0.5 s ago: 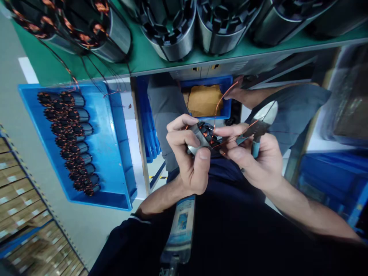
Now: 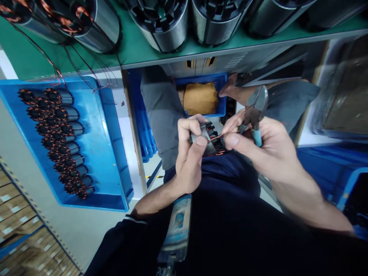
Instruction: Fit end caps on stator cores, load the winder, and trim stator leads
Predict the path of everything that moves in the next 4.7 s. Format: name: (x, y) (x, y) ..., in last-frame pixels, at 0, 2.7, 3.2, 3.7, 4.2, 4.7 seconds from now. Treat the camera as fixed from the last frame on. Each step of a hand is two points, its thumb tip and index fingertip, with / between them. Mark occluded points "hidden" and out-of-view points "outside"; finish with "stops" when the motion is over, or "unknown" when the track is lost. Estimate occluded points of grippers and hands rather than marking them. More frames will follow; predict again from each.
copper-wound stator: (206, 140) (52, 152) (60, 149) (66, 147) (73, 145) (73, 145)
copper-wound stator: (32, 17) (32, 17) (32, 17) hidden (186, 153) (190, 143)
teal-handled wire cutters: (254, 119) (210, 130) (222, 134) (239, 135) hidden (305, 149)
left hand: (202, 136)/(198, 135) (72, 149)/(43, 141) (47, 25)/outside unknown
right hand: (224, 138)/(225, 138) (208, 136)/(205, 132) (220, 138)/(214, 130) (232, 138)/(229, 130) unknown

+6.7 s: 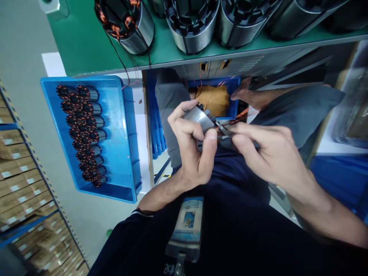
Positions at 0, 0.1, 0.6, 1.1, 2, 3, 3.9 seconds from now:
copper-wound stator: (200, 123) (199, 111) (194, 103) (214, 121) (209, 128) (213, 133) (208, 132)
teal-handled wire cutters: (229, 134) (220, 118) (209, 103) (243, 119) (263, 141) (251, 149) (238, 138)
left hand: (211, 130)/(202, 136) (207, 116)/(201, 122) (198, 98)/(197, 102) (209, 149)/(204, 96) (213, 138)/(209, 108) (220, 147)/(216, 114) (208, 135)/(206, 118)
right hand: (227, 135)/(226, 143) (221, 118)/(227, 135) (204, 94)/(209, 110) (215, 140)/(225, 134) (237, 148)/(236, 137) (247, 151)/(229, 129) (237, 142)/(217, 122)

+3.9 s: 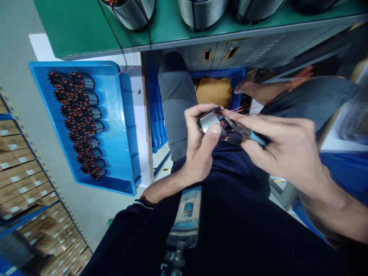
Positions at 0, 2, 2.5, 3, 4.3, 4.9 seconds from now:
copper-wound stator: (213, 125) (83, 143) (100, 144) (88, 142) (95, 139) (95, 139)
copper-wound stator: (131, 11) (131, 11) (131, 11) (131, 11) (228, 145) (225, 120)
teal-handled wire cutters: (244, 132) hidden hidden (229, 131) hidden (317, 138)
left hand: (212, 128)/(211, 110) (91, 143)/(70, 138) (107, 143)/(97, 138) (100, 143)/(69, 135) (236, 174)/(256, 127) (231, 119)/(209, 123)

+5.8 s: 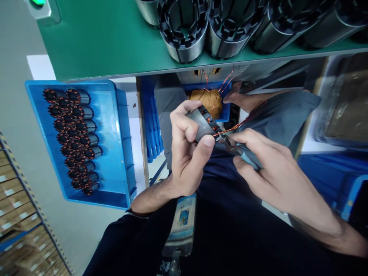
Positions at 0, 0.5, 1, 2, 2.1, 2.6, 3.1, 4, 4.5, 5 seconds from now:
copper-wound stator: (204, 125) (203, 129) (194, 108) (208, 136) (206, 136) (203, 137) (209, 138) (209, 138) (210, 139) (215, 136)
teal-handled wire cutters: (243, 153) (241, 151) (205, 109) (245, 131) (242, 133) (240, 149) (244, 152) (244, 147) (244, 144) (245, 148)
left hand: (214, 139)/(196, 141) (216, 143)/(200, 149) (199, 104)/(195, 109) (202, 142)/(209, 114) (204, 143)/(208, 116) (207, 146)/(205, 120) (218, 154)/(212, 123) unknown
right hand: (235, 157)/(224, 148) (228, 155)/(224, 151) (202, 109)/(207, 120) (219, 151)/(219, 143) (217, 152)/(215, 146) (235, 154)/(217, 131) (230, 152)/(220, 139) (240, 146)/(222, 128) (239, 143)/(222, 128) (237, 145)/(220, 119)

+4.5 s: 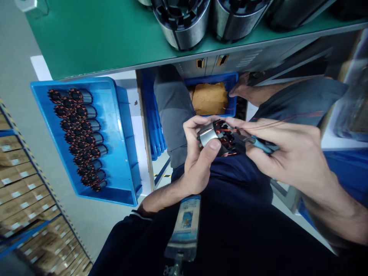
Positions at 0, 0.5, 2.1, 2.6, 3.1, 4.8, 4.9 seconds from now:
copper-wound stator: (216, 137) (221, 134) (93, 175) (97, 165) (94, 153) hidden hidden
teal-handled wire cutters: (256, 143) (258, 147) hidden hidden (120, 123) outside outside
left hand: (217, 141)/(209, 123) (208, 122)/(207, 124) (108, 170)/(88, 167) (107, 166)/(93, 160) (102, 150)/(91, 146) (258, 147)/(247, 138) (361, 151)/(322, 137)
right hand: (249, 142)/(230, 126) (247, 144)/(228, 115) unknown

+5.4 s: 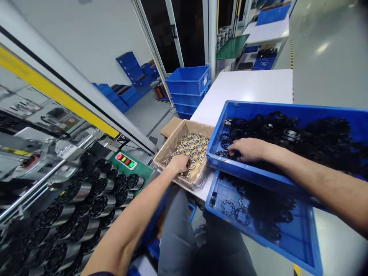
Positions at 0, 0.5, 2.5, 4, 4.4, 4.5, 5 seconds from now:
pair of steel stator cores: (185, 169) (185, 168) hidden outside outside outside outside
black plastic end cap: hidden (232, 145) outside outside outside (135, 275) (135, 266)
right hand: (232, 161)/(232, 156) (230, 147)/(231, 140) outside outside outside outside outside

